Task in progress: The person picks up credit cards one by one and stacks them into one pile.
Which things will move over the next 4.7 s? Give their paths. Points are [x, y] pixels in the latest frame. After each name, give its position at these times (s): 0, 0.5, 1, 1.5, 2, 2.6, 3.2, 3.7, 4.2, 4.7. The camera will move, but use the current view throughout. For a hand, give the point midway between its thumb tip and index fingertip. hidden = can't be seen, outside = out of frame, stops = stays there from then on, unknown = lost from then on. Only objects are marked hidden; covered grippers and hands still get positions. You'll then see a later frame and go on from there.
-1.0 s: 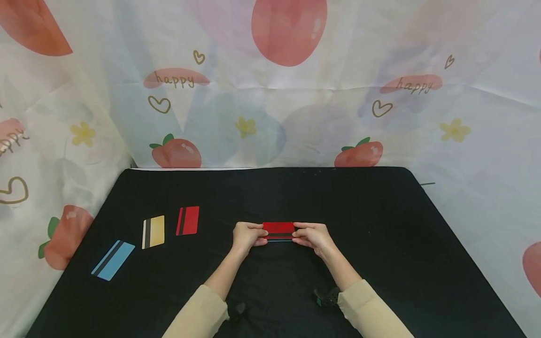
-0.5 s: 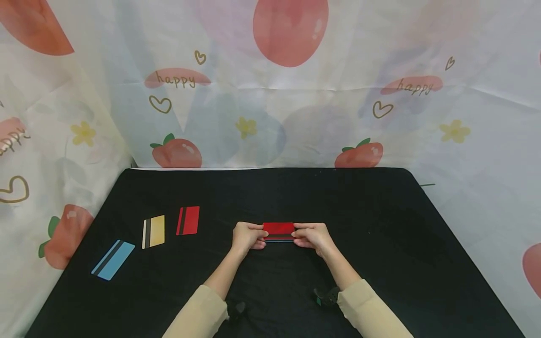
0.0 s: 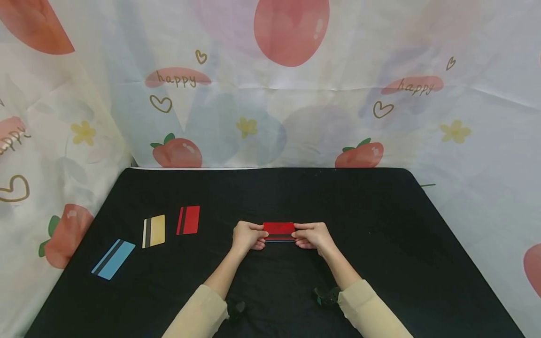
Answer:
left hand: [277, 230] [277, 230] [277, 230] [276, 230] [270, 226] [242, 214] [208, 210] [190, 213] [178, 215] [176, 216]
right hand: [302, 229] [303, 229] [303, 230] [303, 230] [302, 224] [288, 214] [269, 210] [253, 211] [238, 212] [227, 211]

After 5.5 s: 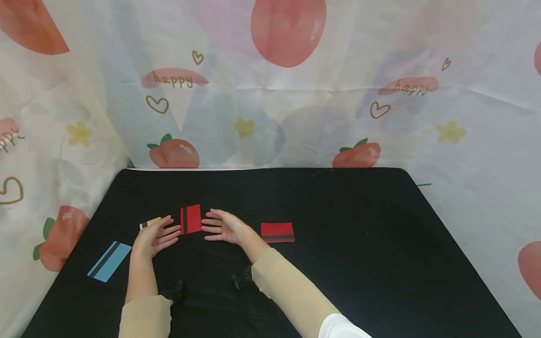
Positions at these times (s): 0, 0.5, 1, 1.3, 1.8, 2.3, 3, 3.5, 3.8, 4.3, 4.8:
red card with dark stripe: [191, 220] [192, 220] [191, 220] [190, 219] [193, 220] [199, 216] [210, 210] [215, 215] [221, 221] [233, 231] [242, 230]
left hand: [182, 217] [185, 218] [190, 223] [192, 223] [196, 222] [202, 219] [218, 217] [222, 216] [219, 217] [229, 228] [238, 228]
right hand: [219, 211] [220, 212] [221, 213] [220, 213] [218, 215] [224, 216] [235, 212] [241, 213] [247, 217] [258, 223] [265, 221]

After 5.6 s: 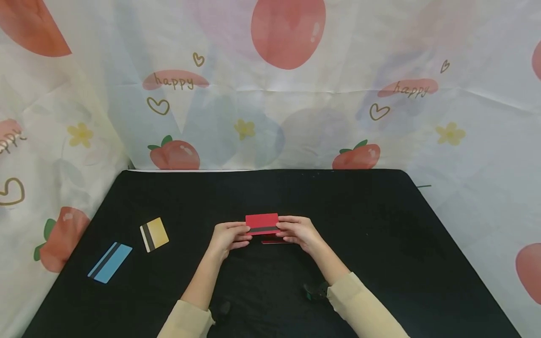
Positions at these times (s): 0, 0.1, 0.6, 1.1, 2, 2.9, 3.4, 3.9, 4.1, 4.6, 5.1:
red card with dark stripe: [262, 223] [265, 224] [274, 226] [277, 231] stops
left hand: [258, 224] [261, 224] [269, 224] [273, 228] [274, 230] [274, 231] [274, 231] [274, 231] [274, 231] [272, 229] [252, 222]
right hand: [287, 220] [290, 221] [299, 224] [302, 227] [302, 229] [301, 230] [300, 230] [300, 230] [300, 230] [302, 226] [295, 216]

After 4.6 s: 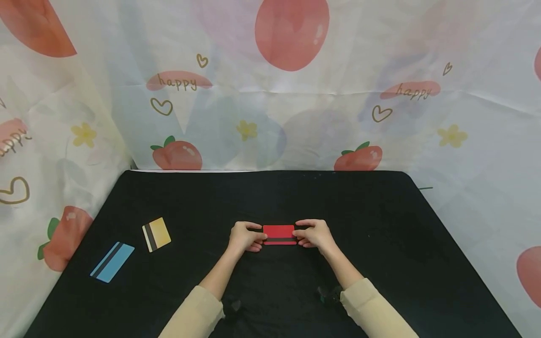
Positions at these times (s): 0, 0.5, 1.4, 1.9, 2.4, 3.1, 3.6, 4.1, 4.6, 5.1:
left hand: [274, 230] [254, 223] [194, 223] [170, 229] [158, 230] [151, 232] [149, 233] [151, 234] [155, 235] [163, 240]
right hand: [304, 227] [297, 217] [262, 210] [239, 212] [221, 217] [201, 222] [189, 226] stops

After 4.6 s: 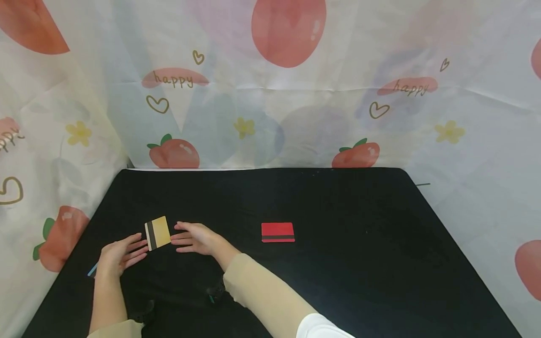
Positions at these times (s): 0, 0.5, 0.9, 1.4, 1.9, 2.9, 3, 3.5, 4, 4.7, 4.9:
gold card with dark stripe: [157, 233] [157, 234] [160, 234] [165, 230] [173, 227] [191, 241] [192, 241] [197, 242] [201, 233] [210, 219] [216, 218]
left hand: [153, 234] [161, 239] [163, 239] [168, 235] [176, 231] [185, 239] [187, 240] [193, 241] [196, 233] [205, 222] [212, 222]
right hand: [185, 225] [186, 226] [185, 233] [186, 232] [195, 229] [215, 234] [217, 234] [221, 235] [225, 224] [239, 216] [244, 215]

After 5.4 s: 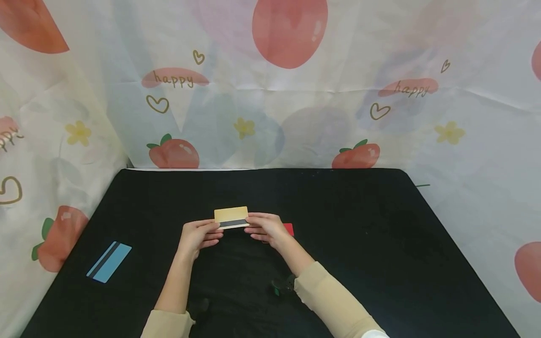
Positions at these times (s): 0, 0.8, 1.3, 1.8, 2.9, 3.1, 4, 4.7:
gold card with dark stripe: [232, 218] [254, 221] [267, 223] [277, 228] [278, 231] stops
left hand: [228, 222] [250, 223] [264, 225] [273, 230] [276, 234] stops
right hand: [256, 216] [279, 220] [292, 224] [301, 229] [302, 233] [302, 233] [301, 236] [301, 237]

